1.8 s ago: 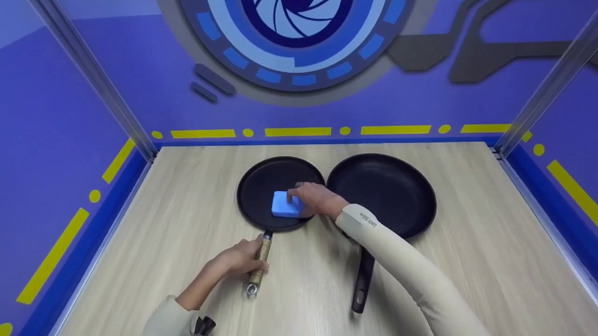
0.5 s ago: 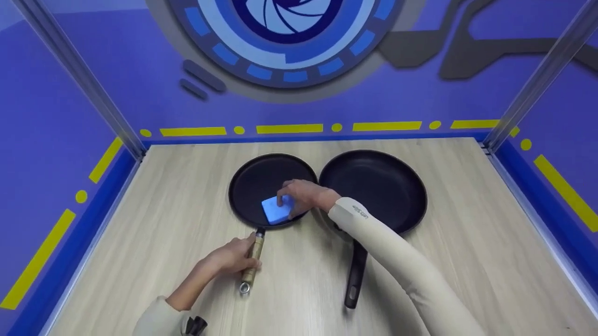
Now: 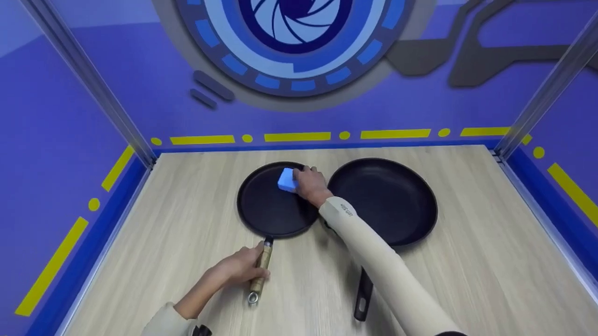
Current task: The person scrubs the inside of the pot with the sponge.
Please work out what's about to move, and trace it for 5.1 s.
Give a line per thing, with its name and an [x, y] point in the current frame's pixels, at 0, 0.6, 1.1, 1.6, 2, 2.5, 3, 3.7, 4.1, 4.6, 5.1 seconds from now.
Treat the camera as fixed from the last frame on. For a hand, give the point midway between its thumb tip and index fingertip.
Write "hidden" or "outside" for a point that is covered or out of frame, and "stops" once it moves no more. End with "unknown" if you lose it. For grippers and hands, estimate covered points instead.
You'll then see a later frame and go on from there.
blue sponge: [291, 181] [283, 216] [286, 179] [289, 182] [282, 201] [281, 217] [283, 175] [274, 210] [277, 219] [254, 190] [254, 202]
right hand: [298, 187] [293, 223] [296, 188] [297, 189] [290, 210] [291, 223] [294, 181] [282, 215] [284, 226] [260, 197] [262, 213]

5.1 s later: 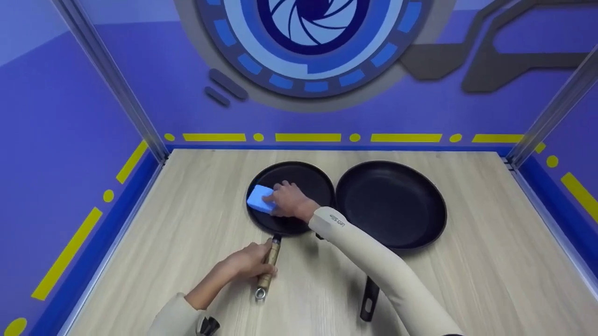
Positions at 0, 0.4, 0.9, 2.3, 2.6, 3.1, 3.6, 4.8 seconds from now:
blue sponge: [263, 200] [271, 209] [271, 180] [288, 218] [291, 211] [343, 190] [380, 183] [399, 177]
left hand: [279, 260] [277, 257] [280, 256] [280, 260] [279, 258] [287, 254] [350, 259] [384, 284]
right hand: [271, 211] [278, 217] [277, 190] [296, 225] [298, 220] [349, 199] [387, 192] [405, 185]

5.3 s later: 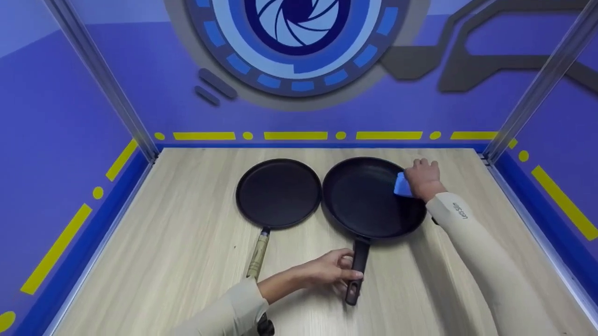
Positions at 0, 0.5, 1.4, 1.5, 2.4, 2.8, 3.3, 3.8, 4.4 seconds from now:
blue sponge: [405, 185] [392, 198] [368, 224] [361, 220] [344, 196] [345, 180] [366, 172] [394, 177] [413, 210]

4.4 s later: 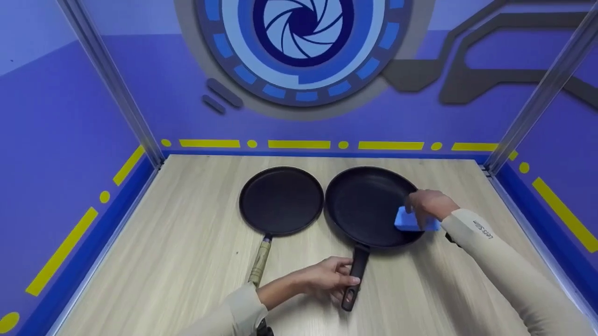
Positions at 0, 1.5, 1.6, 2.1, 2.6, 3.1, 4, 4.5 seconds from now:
blue sponge: [415, 219] [366, 183] [369, 183] [352, 199] [362, 228] [355, 205] [369, 225] [359, 204]
right hand: [417, 223] [370, 186] [375, 186] [356, 204] [364, 233] [361, 210] [371, 230] [364, 211]

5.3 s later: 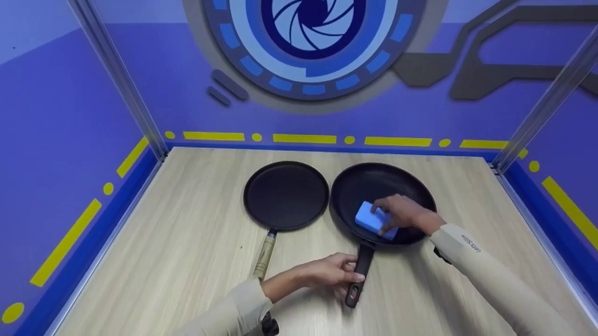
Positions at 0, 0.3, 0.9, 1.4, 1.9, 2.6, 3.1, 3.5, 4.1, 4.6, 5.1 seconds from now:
blue sponge: [376, 220] [374, 223] [386, 191] [381, 221] [380, 213] [389, 193] [387, 221] [399, 208] [397, 198] [392, 218] [376, 224]
right hand: [379, 226] [375, 229] [390, 197] [384, 227] [384, 221] [393, 203] [389, 228] [404, 217] [405, 207] [395, 225] [381, 233]

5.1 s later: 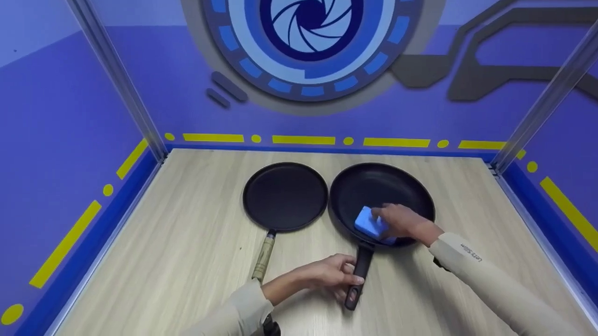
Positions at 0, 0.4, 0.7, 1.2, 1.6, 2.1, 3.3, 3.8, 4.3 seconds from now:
blue sponge: [375, 225] [375, 225] [374, 224] [380, 228] [394, 221] [399, 210] [372, 226] [362, 208] [384, 180]
right hand: [380, 234] [380, 232] [380, 233] [386, 233] [398, 222] [404, 213] [374, 230] [364, 212] [390, 186]

